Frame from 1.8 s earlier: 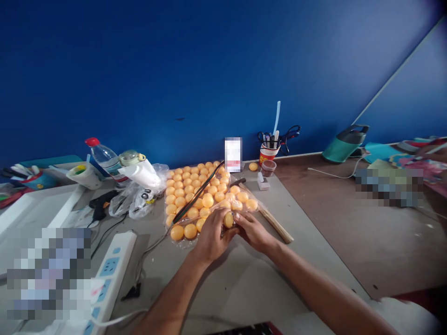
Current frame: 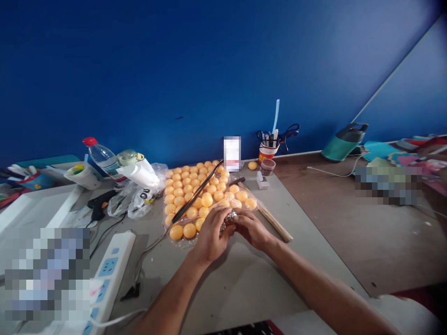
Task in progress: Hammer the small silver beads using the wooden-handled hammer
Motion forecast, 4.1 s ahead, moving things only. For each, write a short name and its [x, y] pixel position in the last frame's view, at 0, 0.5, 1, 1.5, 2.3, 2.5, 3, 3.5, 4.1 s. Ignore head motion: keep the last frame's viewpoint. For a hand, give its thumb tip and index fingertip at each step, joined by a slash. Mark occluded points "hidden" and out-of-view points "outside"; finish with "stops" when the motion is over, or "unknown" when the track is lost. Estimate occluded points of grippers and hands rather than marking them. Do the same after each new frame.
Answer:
orange ball partly covered in silver beads: [230, 217] [231, 216] [231, 219] [231, 218] [230, 220] [229, 220] [228, 218] [229, 219] [218, 210]
left hand: [230, 225]/[233, 210] [232, 225]/[233, 209] [235, 230]/[234, 211] [234, 229]/[233, 211] [235, 230]/[233, 210] [233, 227]/[232, 211] [231, 226]/[228, 210] [232, 226]/[231, 210] [224, 216]/[217, 204]

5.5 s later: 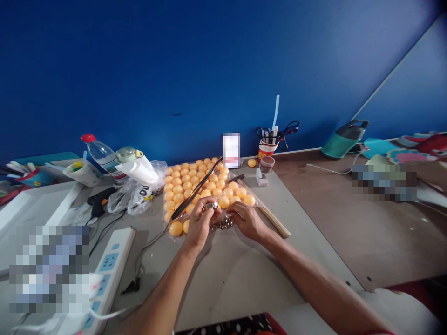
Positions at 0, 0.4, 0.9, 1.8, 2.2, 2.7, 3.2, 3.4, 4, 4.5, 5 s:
orange ball partly covered in silver beads: [212, 206] [211, 208] [210, 213] [208, 218] [211, 207] [202, 209] [210, 206] [202, 208] [212, 207] [213, 214] [225, 215]
left hand: [214, 208]/[214, 203] [214, 209]/[213, 207] [214, 206]/[213, 209] [209, 201]/[212, 214] [217, 208]/[213, 201] [214, 207]/[208, 205] [216, 209]/[210, 199] [213, 207]/[206, 202] [218, 208]/[214, 201] [223, 213]/[218, 211] [234, 220]/[230, 204]
right hand: [233, 213]/[226, 215] [235, 211]/[228, 213] [234, 212]/[228, 214] [227, 223]/[224, 222] [225, 224]/[223, 223] [226, 225]/[223, 223] [225, 227]/[221, 222] [225, 227]/[223, 224] [226, 227]/[222, 223] [226, 224]/[222, 221] [225, 221]/[222, 208]

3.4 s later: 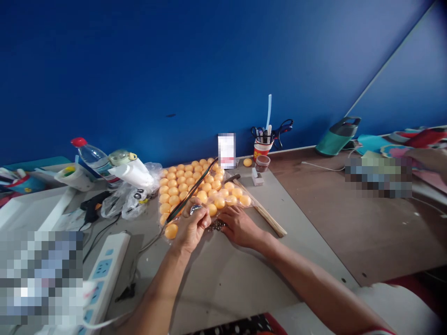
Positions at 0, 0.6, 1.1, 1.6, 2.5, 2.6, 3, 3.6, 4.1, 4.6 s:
orange ball partly covered in silver beads: [196, 210] [207, 209] [208, 216] [220, 217] stops
left hand: [207, 209]/[200, 204] [213, 210]/[209, 202] [218, 214]/[213, 213] [229, 222]/[225, 205] [228, 220]/[228, 211] [226, 217]/[227, 212] [225, 215]/[227, 213] [224, 214]/[226, 216] [221, 214]/[224, 218] [223, 215]/[225, 220]
right hand: [221, 228]/[219, 225] [222, 228]/[218, 224] [222, 225]/[218, 222] [221, 222]/[217, 209] [222, 223]/[220, 211] [221, 224]/[217, 209] [220, 222]/[217, 207] [223, 223]/[217, 208] [221, 226]/[218, 210] [223, 227]/[219, 214]

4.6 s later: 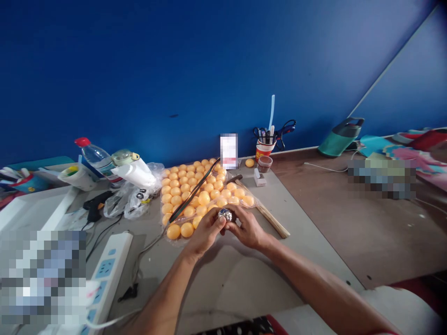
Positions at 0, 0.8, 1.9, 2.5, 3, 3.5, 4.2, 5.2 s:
orange ball partly covered in silver beads: [225, 216] [225, 214] [227, 213] [226, 215] [226, 215] [228, 217] [228, 218] [210, 211]
left hand: [227, 216]/[228, 221] [233, 221]/[226, 215] [227, 218]/[223, 208] [231, 222]/[225, 207] [231, 221]/[228, 207] [231, 225]/[228, 206] [232, 226]/[229, 207] [215, 208]/[214, 207]
right hand: [226, 227]/[222, 215] [230, 213]/[221, 212] [233, 208]/[227, 212] [231, 211]/[222, 213] [230, 215]/[225, 220] [227, 218]/[224, 217] [228, 218]/[226, 220] [234, 208]/[226, 208]

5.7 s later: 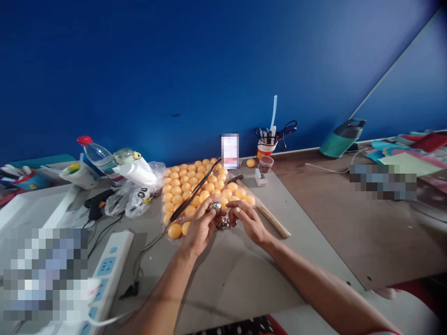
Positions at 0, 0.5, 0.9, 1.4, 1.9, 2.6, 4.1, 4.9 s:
orange ball partly covered in silver beads: [214, 207] [209, 212] [211, 215] [212, 208] [218, 208] [220, 209] [224, 210] [225, 209]
left hand: [219, 209]/[217, 198] [219, 210]/[212, 207] [214, 207]/[214, 207] [214, 209]/[213, 196] [221, 211]/[220, 199] [222, 212]/[218, 202] [225, 219]/[223, 205] [226, 215]/[223, 204]

